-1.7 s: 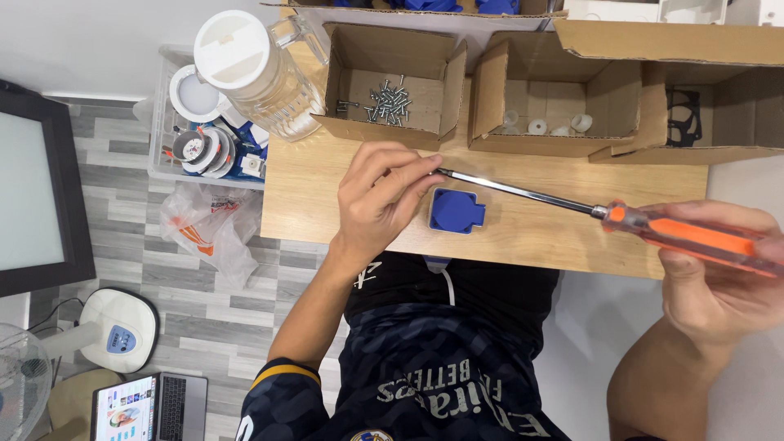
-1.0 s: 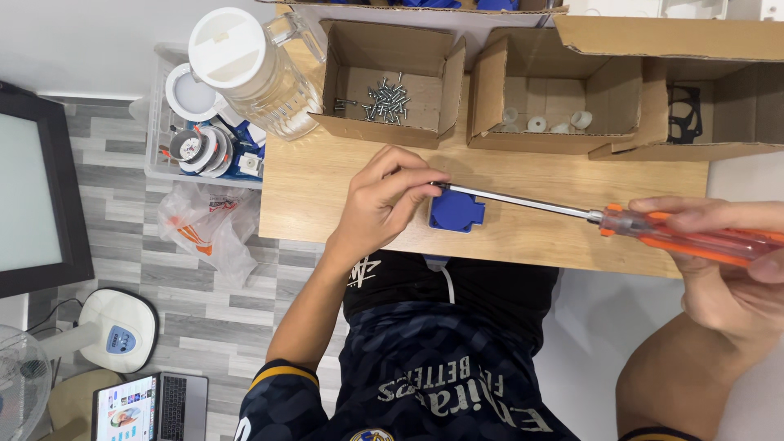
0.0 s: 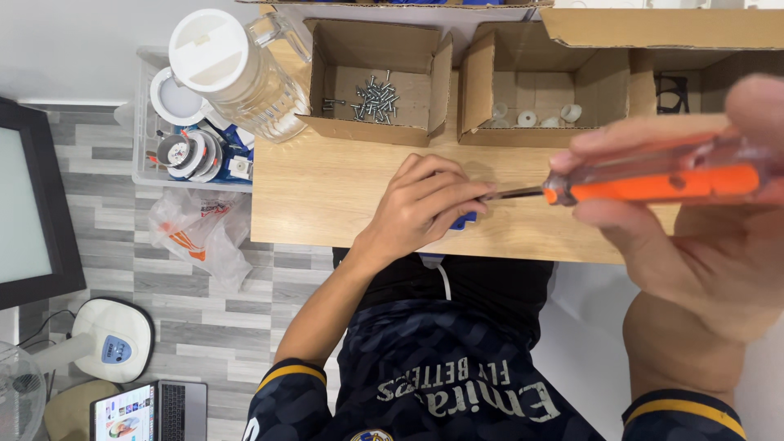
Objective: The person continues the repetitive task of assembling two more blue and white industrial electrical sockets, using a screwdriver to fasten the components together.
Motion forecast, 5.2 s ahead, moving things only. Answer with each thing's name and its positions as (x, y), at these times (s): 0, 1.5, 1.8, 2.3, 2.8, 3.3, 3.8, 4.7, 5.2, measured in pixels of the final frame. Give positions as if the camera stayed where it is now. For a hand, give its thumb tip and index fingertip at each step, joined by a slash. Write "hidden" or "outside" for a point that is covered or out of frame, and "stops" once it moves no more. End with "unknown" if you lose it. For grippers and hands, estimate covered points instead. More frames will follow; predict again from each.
orange-handled screwdriver: (570, 187) (537, 161) (537, 170) (526, 179) (526, 163) (514, 170) (522, 174) (520, 173) (517, 183)
left hand: (489, 212)/(492, 194) (488, 242)/(476, 194) (486, 242)/(475, 195) (487, 242)/(478, 194) (486, 243)/(473, 195) (486, 243)/(474, 194) (486, 243)/(474, 195) (486, 244)/(476, 195) (483, 243)/(466, 201)
right hand: (582, 207)/(629, 124) (498, 163)/(572, 77) (470, 172)/(544, 105) (551, 190)/(523, 130) (470, 173)/(528, 102) (514, 182)/(519, 103) (479, 185)/(537, 93) (511, 198)/(538, 119) (451, 182)/(522, 130)

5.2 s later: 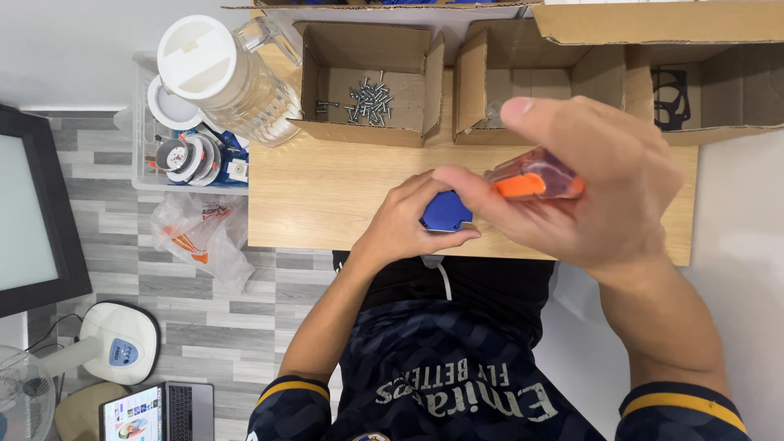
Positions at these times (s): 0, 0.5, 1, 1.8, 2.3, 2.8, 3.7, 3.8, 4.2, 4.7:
orange-handled screwdriver: (508, 183) (509, 190) (500, 177) (500, 186) (500, 173) (500, 180) (497, 197) (495, 194) (496, 184) (497, 177)
right hand: (441, 182)/(511, 128) (534, 210)/(490, 144) (449, 189)/(499, 119) (525, 203)/(514, 147) (457, 190)/(504, 126) (494, 200)/(515, 125) (539, 209)/(490, 169) (538, 206)/(501, 168) (454, 209)/(502, 145) (453, 191)/(505, 136)

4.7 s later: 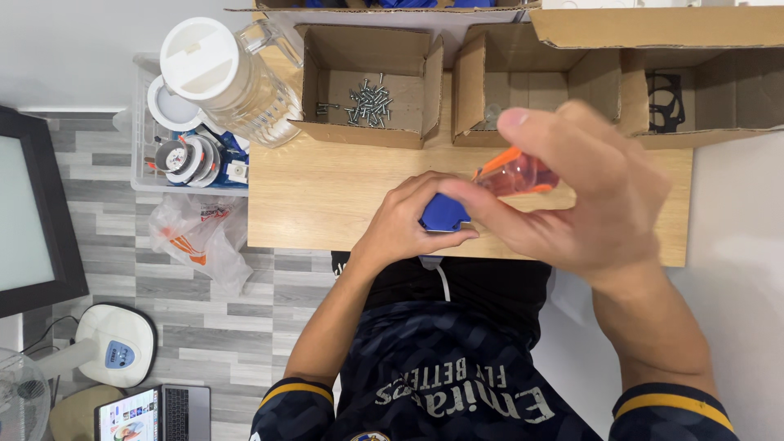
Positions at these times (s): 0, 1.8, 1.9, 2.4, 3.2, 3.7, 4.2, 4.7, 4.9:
orange-handled screwdriver: (495, 176) (447, 76) (436, 78) (475, 114) (580, 235) (574, 244) (570, 250) (549, 258) (538, 269)
small metal screw: hidden hidden hidden (358, 57) (428, 202) (408, 218) (406, 228) (396, 240) (402, 249)
left hand: (480, 242)/(465, 196) (485, 225)/(461, 189) (485, 226)/(461, 189) (485, 248)/(460, 192) (426, 220)/(417, 185) (414, 227)/(413, 207) (405, 237)/(410, 221) (396, 239)/(403, 236) (401, 250)/(405, 244)
right hand: (452, 191)/(503, 136) (478, 112)/(521, 70) (463, 114)/(497, 90) (499, 148)/(546, 146) (619, 259)/(658, 243) (618, 269)/(671, 256) (619, 275)/(665, 273) (597, 283)/(634, 265) (589, 300)/(635, 269)

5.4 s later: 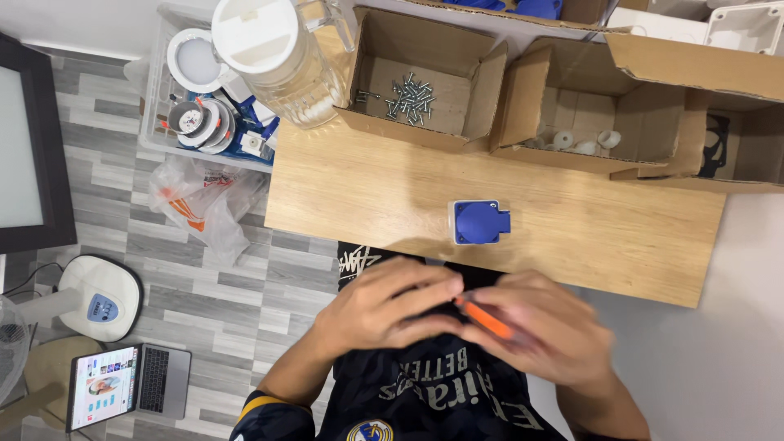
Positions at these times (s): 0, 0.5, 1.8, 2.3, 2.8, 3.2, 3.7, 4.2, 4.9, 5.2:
orange-handled screwdriver: (475, 311) (388, 297) (477, 218) (502, 218) (504, 228) (511, 210) (520, 190) (535, 214) (547, 228) (553, 234)
blue and white socket: (479, 222) (479, 222) (499, 238) (490, 223) (494, 225) (498, 227) (493, 235) stops
left hand: (462, 331)/(461, 291) (402, 317)/(385, 305) (480, 237)/(537, 233) (526, 245)/(533, 181) (470, 210)/(506, 255) (506, 254)/(573, 277) (500, 191)/(528, 225) (513, 258)/(561, 253) (497, 229)/(510, 297) (515, 273)/(582, 274)
right hand: (464, 341)/(487, 309) (447, 262)/(489, 206) (464, 262)/(480, 206) (475, 252)/(481, 206) (469, 255)/(484, 198) (473, 248)/(480, 196) (470, 248)/(484, 202) (472, 255)/(478, 232) (478, 219)/(477, 218) (470, 240)/(479, 217)

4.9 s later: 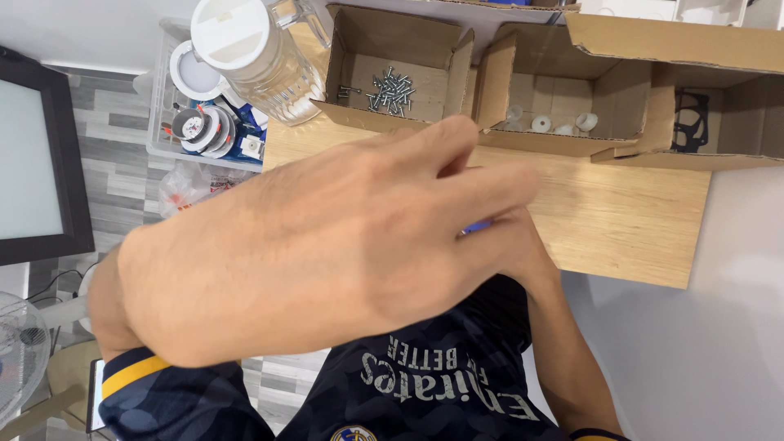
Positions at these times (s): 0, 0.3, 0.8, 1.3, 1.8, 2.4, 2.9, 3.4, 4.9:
orange-handled screwdriver: (484, 192) (489, 197) (485, 196) hidden hidden (486, 190) hidden hidden (510, 224)
left hand: (439, 195)/(453, 258) (457, 236)/(517, 233) (463, 192)/(485, 234) (521, 203)/(464, 138) (467, 235)/(473, 280) (451, 194)/(479, 206) (468, 263)/(432, 311) (541, 234)/(488, 127) (526, 235)/(476, 230)
right hand: (462, 207)/(460, 206) (457, 229)/(465, 206) (472, 235)/(465, 183) (455, 238)/(471, 227) (477, 249)/(458, 189) (456, 230)/(460, 179) (434, 153)/(441, 146) (460, 246)/(469, 190) (492, 215)/(460, 179)

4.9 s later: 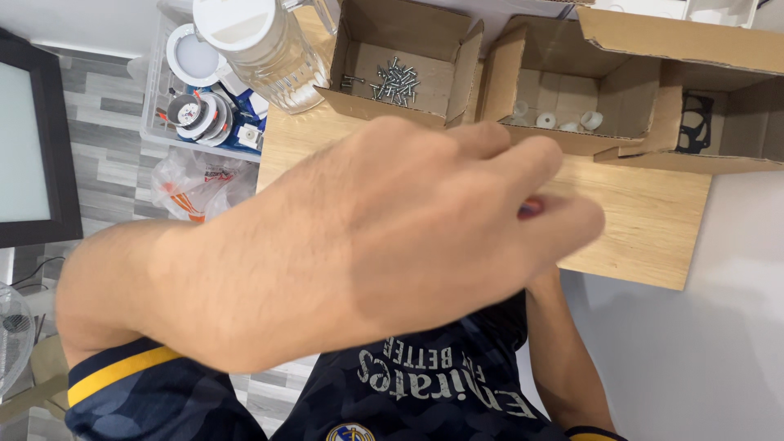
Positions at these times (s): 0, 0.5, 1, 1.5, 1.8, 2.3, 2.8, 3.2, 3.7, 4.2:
orange-handled screwdriver: (528, 209) (512, 165) (497, 125) (493, 217) (504, 225) (479, 231) (488, 235) (494, 232) (478, 215) (475, 207)
blue and white socket: hidden hidden (484, 223) hidden hidden hidden hidden (489, 184) hidden hidden
left hand: (542, 222)/(495, 214) (519, 242)/(495, 276) (505, 190)/(577, 116) (478, 238)/(538, 174) (478, 235)/(542, 211) (473, 269)/(529, 205) (462, 243)/(532, 224) (470, 215)/(521, 243) (455, 228)/(515, 206) (466, 239)/(502, 180)
right hand: (507, 202)/(477, 163) (478, 190)/(484, 164) (462, 232)/(485, 230) (462, 221)/(485, 231) (462, 222)/(477, 218) (471, 217)/(468, 181) (463, 232)/(466, 183) (460, 270)/(464, 198) (449, 233)/(471, 186) (453, 228)/(467, 209)

